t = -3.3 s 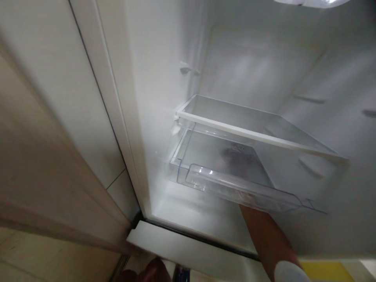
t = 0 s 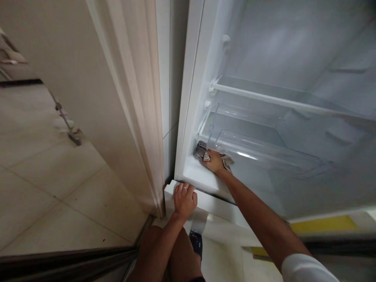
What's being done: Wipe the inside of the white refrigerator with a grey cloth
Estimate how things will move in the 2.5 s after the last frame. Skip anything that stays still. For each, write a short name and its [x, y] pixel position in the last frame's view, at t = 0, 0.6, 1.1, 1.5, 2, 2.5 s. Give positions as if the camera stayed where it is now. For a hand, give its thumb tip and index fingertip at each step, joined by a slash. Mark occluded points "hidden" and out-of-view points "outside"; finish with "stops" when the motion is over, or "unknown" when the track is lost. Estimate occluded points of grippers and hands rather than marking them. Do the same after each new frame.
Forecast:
grey patterned cloth: [210, 154] [222, 177] [228, 197] [234, 207] outside [233, 104]
left hand: [191, 192]/[194, 191] [195, 210]/[193, 191] [189, 221]/[192, 190] [190, 219]/[191, 190] [188, 222]/[190, 190] [189, 226]/[191, 190]
right hand: [202, 161]/[202, 158] [217, 188]/[213, 179] [238, 184]/[234, 179] [255, 190]/[246, 185] outside [240, 111]/[233, 95]

